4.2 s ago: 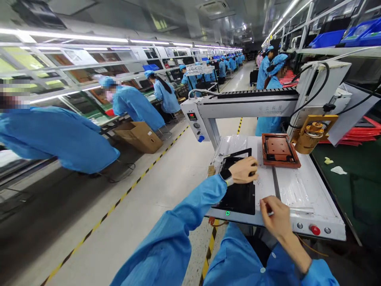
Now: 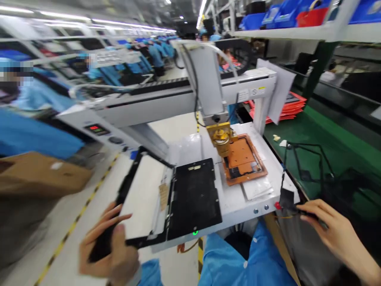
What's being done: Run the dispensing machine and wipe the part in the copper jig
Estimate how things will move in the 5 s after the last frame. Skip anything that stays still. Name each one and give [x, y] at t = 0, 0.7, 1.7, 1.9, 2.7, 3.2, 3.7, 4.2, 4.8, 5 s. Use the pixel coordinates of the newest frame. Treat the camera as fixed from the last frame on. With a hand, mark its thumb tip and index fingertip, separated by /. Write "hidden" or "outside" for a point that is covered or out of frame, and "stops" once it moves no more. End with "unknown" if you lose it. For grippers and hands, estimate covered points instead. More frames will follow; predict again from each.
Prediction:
black hinged jig lid: [140, 203] [137, 159] [176, 175] stops
black plastic bezel frame: [305, 179] [164, 162] [176, 175] stops
left hand: [21, 221]/[14, 222] [22, 220]/[29, 214] unknown
right hand: [196, 216]/[189, 209] [91, 221]/[83, 219] [184, 174]/[182, 178] [174, 168]/[175, 176] [173, 174]/[175, 181] stops

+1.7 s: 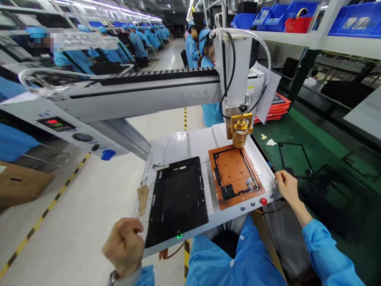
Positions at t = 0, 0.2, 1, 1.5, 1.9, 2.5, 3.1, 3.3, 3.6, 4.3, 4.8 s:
right hand: [170, 172]/[167, 176] [160, 166]/[161, 174] [160, 172]/[162, 179] stops

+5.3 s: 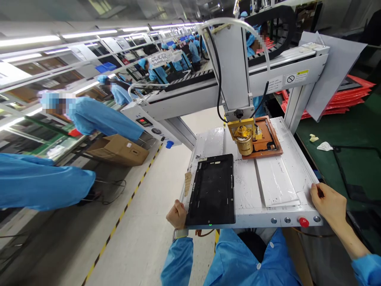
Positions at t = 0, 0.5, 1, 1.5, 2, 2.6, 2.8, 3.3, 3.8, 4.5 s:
copper hinged jig lid: [261, 138] [261, 138] [261, 138] [261, 138] outside hidden hidden hidden hidden hidden
black plastic bezel frame: [261, 139] [261, 139] [261, 139] [261, 139] [261, 139] [296, 224] [330, 238] hidden hidden hidden
left hand: [70, 199]/[77, 209] [63, 192]/[68, 210] [169, 210]/[166, 211] [185, 175]/[185, 173] [188, 169]/[186, 172] [167, 191]/[164, 200] [165, 190]/[161, 200] [151, 160]/[147, 144] [176, 189]/[164, 155] [169, 194]/[159, 157]
right hand: [206, 185]/[208, 192] [203, 185]/[205, 191] [203, 184]/[205, 192] [203, 182]/[203, 189] [205, 180]/[205, 189] [170, 210]/[168, 207] [170, 205]/[171, 207] [224, 257]/[213, 248] outside/[203, 273] outside/[201, 280]

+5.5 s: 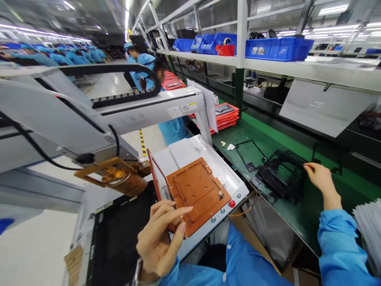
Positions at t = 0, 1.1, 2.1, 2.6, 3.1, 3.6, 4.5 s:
copper hinged jig lid: [160, 184] [135, 166] [118, 161] [145, 153] [96, 157] stops
black plastic bezel frame: [327, 159] [231, 144] hidden hidden hidden hidden hidden
black plastic bezel frame: [283, 175] [232, 156] [137, 164] [95, 157] stops
left hand: [77, 219]/[85, 209] [75, 220]/[82, 211] [82, 206]/[88, 203] [124, 197]/[122, 195] outside outside outside
right hand: [197, 165]/[195, 166] [173, 185]/[175, 184] [106, 210]/[97, 211] [119, 171]/[120, 173] [122, 169]/[125, 172] [123, 170]/[127, 173] [122, 172]/[126, 176]

